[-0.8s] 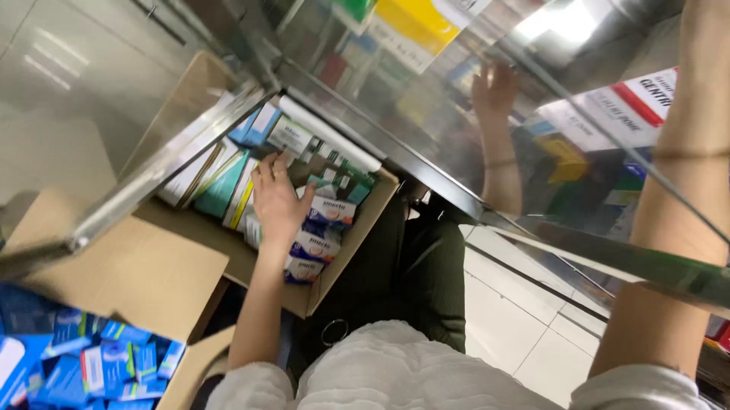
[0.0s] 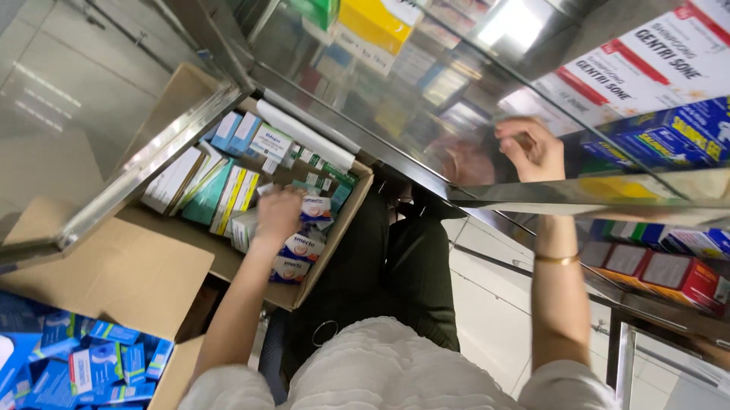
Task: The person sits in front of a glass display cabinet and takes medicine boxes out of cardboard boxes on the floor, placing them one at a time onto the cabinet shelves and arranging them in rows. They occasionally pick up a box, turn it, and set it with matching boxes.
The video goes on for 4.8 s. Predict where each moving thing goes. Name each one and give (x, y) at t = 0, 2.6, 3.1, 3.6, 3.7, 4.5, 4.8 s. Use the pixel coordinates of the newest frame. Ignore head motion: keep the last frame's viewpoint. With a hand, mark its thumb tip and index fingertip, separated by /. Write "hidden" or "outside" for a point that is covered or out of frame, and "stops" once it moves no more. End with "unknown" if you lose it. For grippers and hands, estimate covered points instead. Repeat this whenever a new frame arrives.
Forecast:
blue and white Smecta box: (302, 245) (302, 245) (302, 245) (302, 245) (302, 245) (310, 232) (319, 207)
left hand: (292, 218)/(298, 199) (338, 199)/(337, 182) (340, 198)/(337, 183) (306, 190)/(295, 174) (294, 195)/(279, 178) (302, 246)/(294, 217) (319, 227)/(305, 193)

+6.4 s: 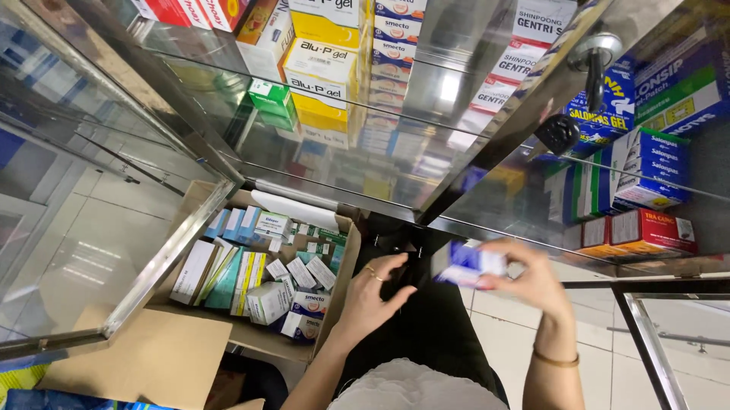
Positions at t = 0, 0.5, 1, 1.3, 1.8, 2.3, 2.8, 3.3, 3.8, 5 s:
blue and white Smecta box: (470, 265) (416, 121) (386, 59) (380, 49) hidden hidden hidden hidden hidden hidden
blue and white Smecta box: (310, 303) hidden hidden hidden (312, 302) (319, 305) (319, 306) (305, 276) (381, 296) (395, 41)
blue and white Smecta box: (301, 327) (301, 327) (301, 327) (301, 327) (301, 327) (301, 327) (301, 327) (301, 327) (301, 327) (277, 331)
metal-framed glass cabinet door with lock: (525, 117) (542, 119) (516, 166) (481, 179) (481, 179) (481, 179) (481, 179) (481, 179) (481, 179) (551, 191)
left hand: (414, 291)/(406, 257) (346, 269)/(340, 255) (319, 270)/(313, 256) (314, 273)/(308, 261) (313, 322)/(298, 286) (313, 330)/(305, 293) (318, 302)/(290, 290) (302, 294)/(283, 274) (361, 320)/(353, 280) (308, 336)/(298, 316)
right hand: (483, 282)/(485, 251) (426, 131)/(434, 113) (394, 77)/(399, 55) (393, 70)/(396, 48) (434, 146)/(441, 131) (468, 231)/(468, 228) (439, 265)/(440, 261) (413, 279)/(411, 274) (391, 317)/(384, 278) (400, 46)/(419, 12)

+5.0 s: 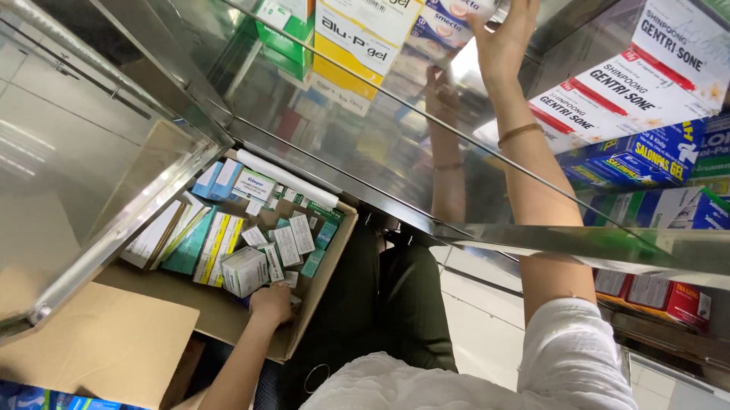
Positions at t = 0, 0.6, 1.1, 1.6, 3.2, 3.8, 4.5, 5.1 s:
blue and white Smecta box: (468, 9) (447, 29) hidden hidden hidden hidden hidden hidden
blue and white Smecta box: (255, 302) (249, 303) (298, 258) (370, 287) hidden hidden hidden hidden
small white and maroon medicine box: hidden hidden (270, 310) (270, 310) (270, 310) (270, 310) (292, 275) hidden
metal-framed glass cabinet door with lock: (605, 245) (592, 237) (593, 228) (570, 240) stops
left hand: (289, 313)/(280, 290) (283, 300)/(280, 294) (303, 271)/(289, 235) (359, 295)/(362, 250) (412, 100)/(439, 80) (284, 228)/(285, 210) (284, 287)/(284, 282) (281, 284)/(288, 277)
right hand: (469, 16)/outside (494, 29)/outside (540, 222)/(547, 215) (382, 287)/(398, 244) (410, 287)/(415, 265) (394, 300)/(394, 283) stops

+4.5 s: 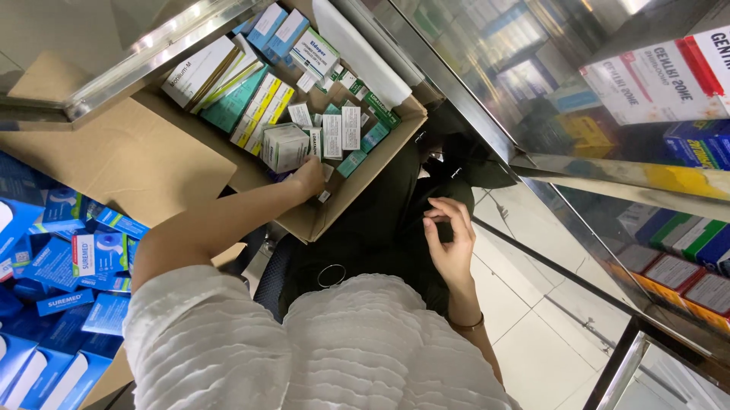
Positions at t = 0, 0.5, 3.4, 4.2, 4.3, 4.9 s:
white and green Eldoper box: (284, 148) (284, 148) (284, 148) (291, 166) (292, 166) (298, 152)
left hand: (311, 183)/(311, 178) (311, 175)/(320, 172) outside (298, 166)/(285, 133) (296, 170)/(285, 141) (297, 173)/(289, 145)
right hand: (424, 217)/(430, 201) (423, 219)/(428, 204) (435, 210)/(439, 197) (418, 215)/(421, 202) (416, 215)/(419, 202) (409, 217)/(411, 205)

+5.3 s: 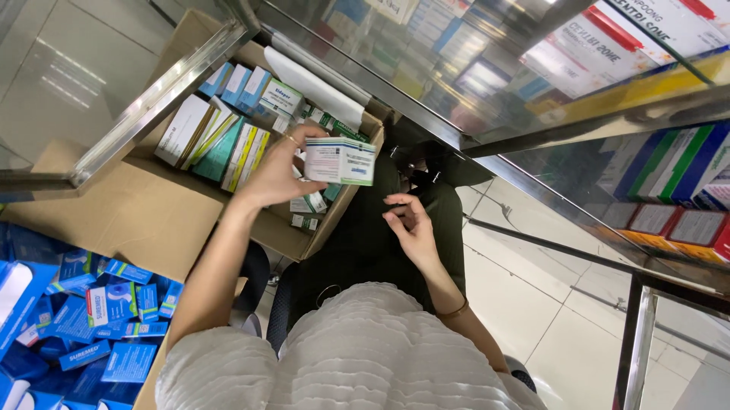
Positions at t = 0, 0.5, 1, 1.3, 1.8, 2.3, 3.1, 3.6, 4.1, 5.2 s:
white and green Eldoper box: (339, 161) (407, 186) (389, 158) (407, 89) (424, 70) outside hidden hidden hidden hidden
white and green Eldoper box: (281, 99) (281, 99) (281, 99) (281, 99) (281, 99) (281, 99) (281, 99) (281, 99) (276, 95) (420, 55)
left hand: (324, 188)/(325, 140) (370, 193)/(387, 191) (386, 179)/(369, 130) (400, 99)/(374, 78) (421, 115)/(432, 89) outside (392, 101)/(412, 83) (264, 146)/(263, 133) (287, 123)/(264, 92) (417, 100)/(384, 40)
right hand: (389, 215)/(391, 200) (385, 231)/(430, 164) (442, 195)/(425, 156) (420, 192)/(418, 169) (414, 200)/(410, 188) (414, 205)/(407, 196) (414, 205)/(404, 200) (392, 212)/(385, 206) (392, 212)/(386, 205) (396, 212)/(391, 205)

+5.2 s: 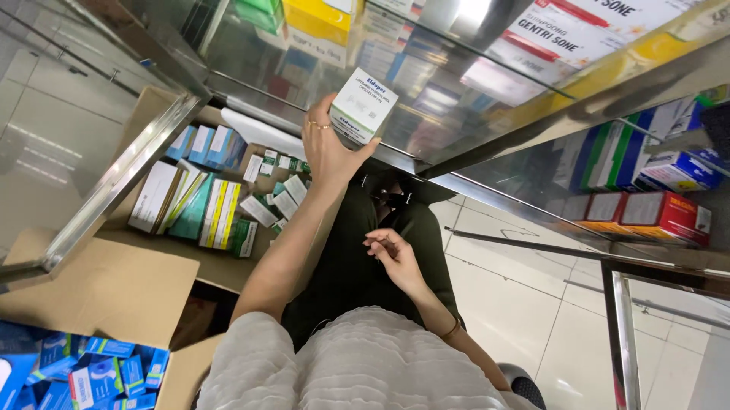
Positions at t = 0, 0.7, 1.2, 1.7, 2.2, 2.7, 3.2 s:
white and green Eldoper box: (364, 106) outside outside hidden hidden hidden hidden
slim green and white medicine box: (297, 190) (297, 190) (297, 190) (297, 190) (307, 193) (291, 183) (316, 140)
left hand: (373, 139)/(334, 93) (420, 5)/outside outside unknown
right hand: (374, 243)/(368, 237) (383, 238)/(377, 231) (387, 238)/(382, 230) (390, 238)/(385, 231) (380, 241)/(375, 234) stops

